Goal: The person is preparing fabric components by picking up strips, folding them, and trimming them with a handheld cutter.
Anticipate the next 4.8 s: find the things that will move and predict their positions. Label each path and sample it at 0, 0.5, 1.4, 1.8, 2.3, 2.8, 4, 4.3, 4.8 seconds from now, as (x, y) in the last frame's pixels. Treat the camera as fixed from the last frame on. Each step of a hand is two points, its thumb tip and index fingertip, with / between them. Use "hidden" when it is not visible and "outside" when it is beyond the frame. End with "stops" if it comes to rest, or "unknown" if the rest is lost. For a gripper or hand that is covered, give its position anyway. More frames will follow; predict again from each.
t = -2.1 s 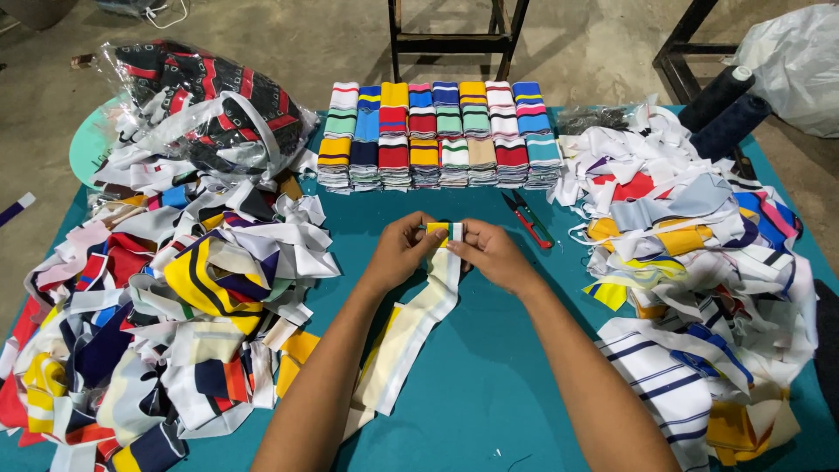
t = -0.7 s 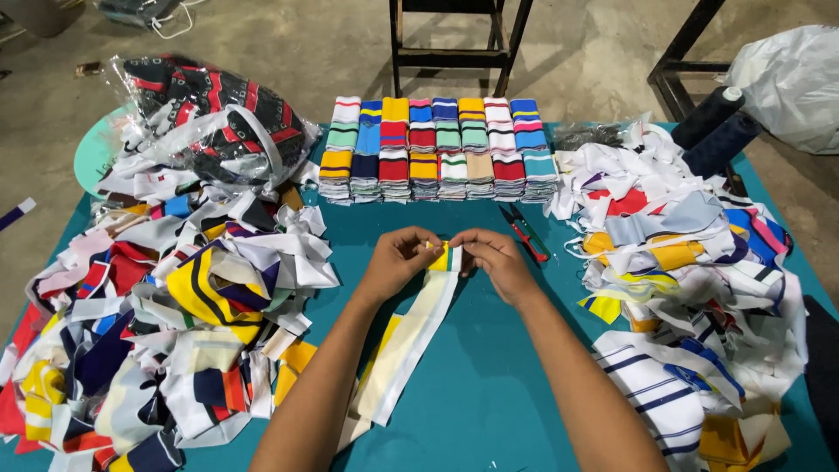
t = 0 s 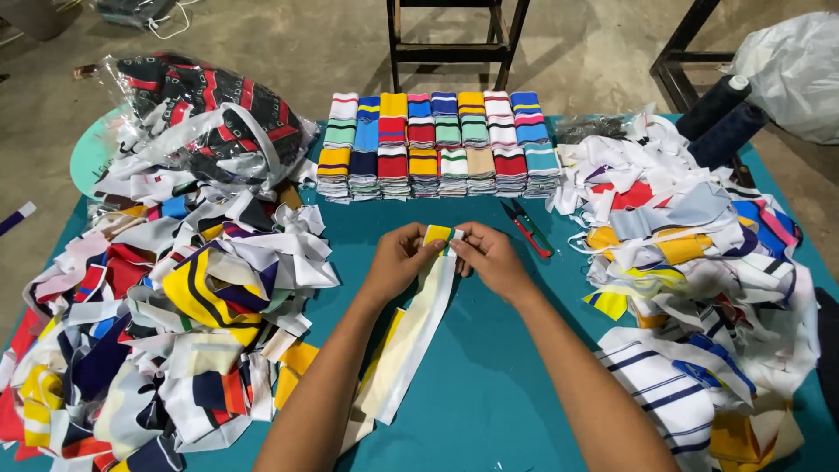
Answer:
yellow fabric strip with green and white stripes: (419, 312) (419, 315) (422, 312) (419, 312) (423, 307) (429, 302) (453, 281) (457, 294) (452, 293)
left hand: (442, 243)/(441, 241) (443, 237)/(441, 239) (428, 244)/(439, 242) (433, 252)/(436, 240) (441, 246)/(443, 240) (438, 249)/(441, 239) (443, 309)/(450, 313) (438, 253)/(425, 259) (443, 243)/(441, 242)
right hand: (455, 243)/(448, 238) (446, 252)/(439, 247) (455, 251)/(446, 242) (462, 245)/(443, 237) (455, 239)/(449, 237) (453, 239)/(447, 238) (473, 217)/(474, 216) (462, 228)/(462, 221) (448, 239)/(445, 235)

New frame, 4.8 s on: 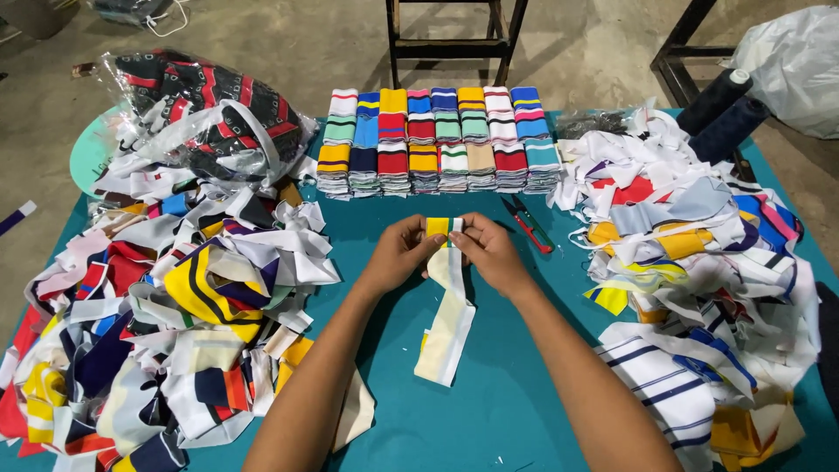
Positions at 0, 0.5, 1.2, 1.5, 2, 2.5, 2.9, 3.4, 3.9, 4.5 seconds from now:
yellow fabric strip with green and white stripes: (452, 288) (454, 288) (446, 289) (447, 289) (439, 275) (422, 270) (428, 274) stops
left hand: (443, 238)/(442, 238) (434, 239)/(443, 233) (445, 242)/(441, 218) (442, 231)/(445, 231) (416, 216)/(420, 211) (379, 200)/(387, 199) (430, 223)/(435, 218) (442, 241)/(442, 234) (424, 228)/(438, 229) (443, 231)/(451, 229)
right hand: (448, 235)/(445, 230) (450, 239)/(445, 233) (454, 233)/(444, 231) (459, 226)/(450, 219) (424, 264)/(424, 249) (442, 355)/(433, 365) (446, 233)/(452, 211) (448, 234)/(438, 232) (463, 229)/(449, 225) (449, 236)/(441, 235)

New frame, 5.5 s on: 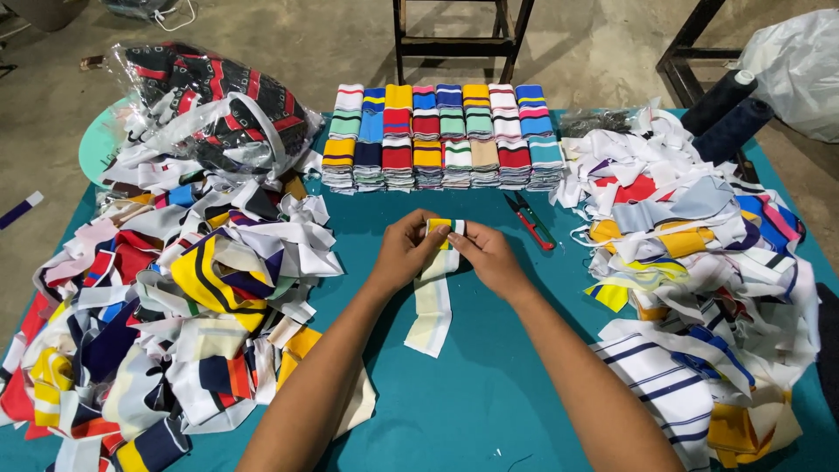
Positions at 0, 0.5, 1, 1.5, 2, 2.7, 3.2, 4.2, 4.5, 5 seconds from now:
left hand: (448, 225)/(447, 229) (444, 229)/(444, 228) (429, 236)/(445, 231) (450, 239)/(449, 218) (453, 230)/(461, 229) (453, 240)/(452, 226) (444, 239)/(446, 229) (445, 232)/(448, 225) (453, 233)/(459, 225) (447, 228)/(445, 226)
right hand: (452, 234)/(441, 240) (445, 234)/(436, 231) (457, 233)/(447, 231) (453, 233)/(445, 229) (460, 228)/(448, 211) (456, 232)/(449, 234) (454, 231)/(448, 230) (458, 227)/(455, 225) (457, 228)/(451, 217) (459, 228)/(448, 235)

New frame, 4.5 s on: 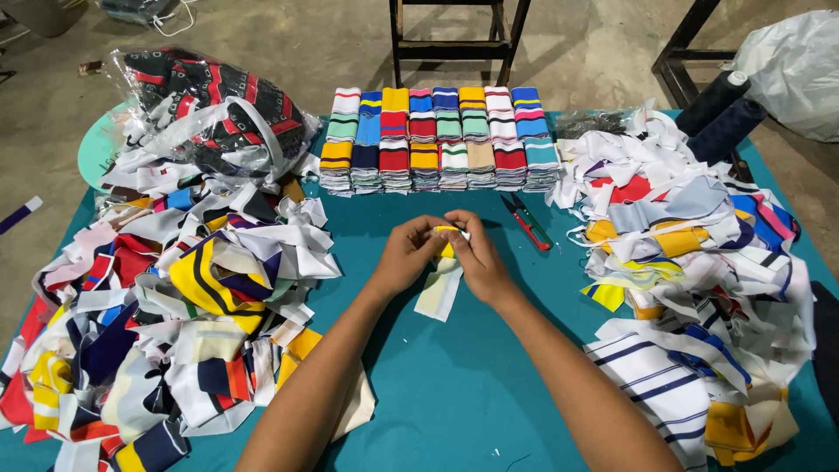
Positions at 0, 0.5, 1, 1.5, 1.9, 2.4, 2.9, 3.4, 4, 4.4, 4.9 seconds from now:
yellow fabric strip with green and white stripes: (444, 265) (442, 259) (442, 252) (443, 249) (444, 250) (444, 241) (443, 234) (448, 242) (446, 235) (447, 237) (444, 229)
left hand: (449, 233)/(455, 226) (444, 229)/(442, 227) (449, 243)/(445, 228) (434, 238)/(442, 229) (437, 241)/(441, 228) (440, 237)/(436, 210) (441, 237)/(442, 232) (440, 240)/(446, 227) (440, 230)/(440, 220) (442, 234)/(442, 224) (436, 228)/(434, 221)
right hand: (453, 228)/(447, 218) (455, 229)/(445, 236) (452, 233)/(444, 230) (456, 233)/(448, 230) (468, 229)/(448, 219) (452, 232)/(446, 231) (448, 234)/(443, 232) (459, 228)/(452, 220) (444, 239)/(442, 234) (446, 238)/(443, 233) (451, 229)/(448, 225)

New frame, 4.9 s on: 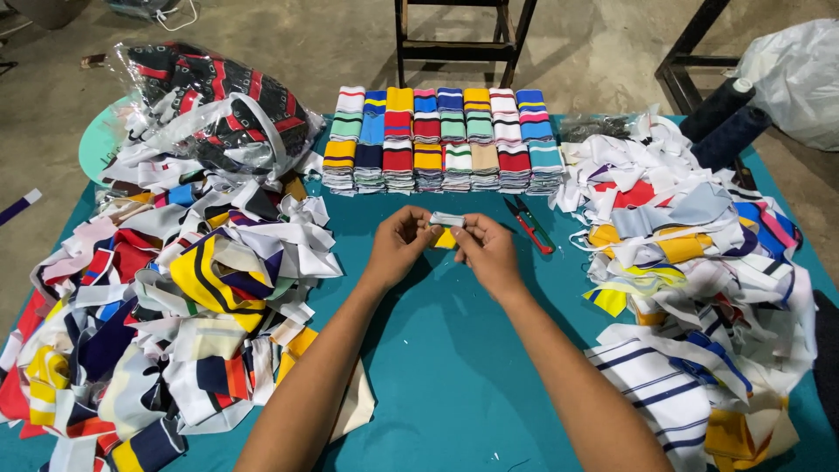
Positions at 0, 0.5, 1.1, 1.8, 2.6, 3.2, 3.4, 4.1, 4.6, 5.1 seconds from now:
yellow fabric strip with green and white stripes: (447, 229) (426, 151) stops
yellow fabric strip with black stripe: (210, 278) (210, 278) (210, 278) (210, 278) (210, 278) (240, 276) (280, 275) (408, 230) (432, 238) (431, 248)
left hand: (439, 228)/(437, 222) (435, 229)/(438, 227) (436, 230)/(440, 228) (438, 233)/(442, 231) (342, 215)/(336, 206) (261, 221)/(236, 224) (345, 248)/(323, 236) (365, 275)/(356, 267) (423, 235)/(454, 197) (420, 206)/(425, 210)
right hand: (454, 230)/(451, 226) (433, 141)/(434, 145) (433, 139)/(435, 131) (457, 220)/(457, 223) (455, 225)/(456, 225) (454, 226)/(456, 226) (421, 241)/(418, 220) (527, 178)/(508, 162) (508, 237)/(485, 197) (434, 251)/(426, 258)

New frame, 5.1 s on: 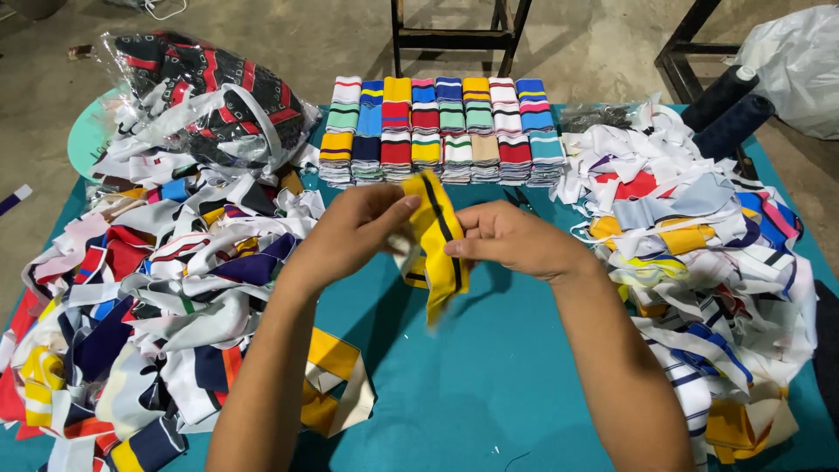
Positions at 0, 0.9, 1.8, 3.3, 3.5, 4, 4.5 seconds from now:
left hand: (422, 200)/(427, 204) (442, 219)/(437, 227) (433, 218)/(432, 244) (434, 207)/(439, 216) (443, 221)/(442, 218) (437, 220)/(441, 209) (421, 204)/(444, 204)
right hand: (437, 246)/(428, 254) (464, 191)/(449, 209) (462, 222)/(450, 231) (449, 215)/(438, 223) (453, 212)/(441, 218) (447, 208)/(433, 199) (467, 213)/(447, 211)

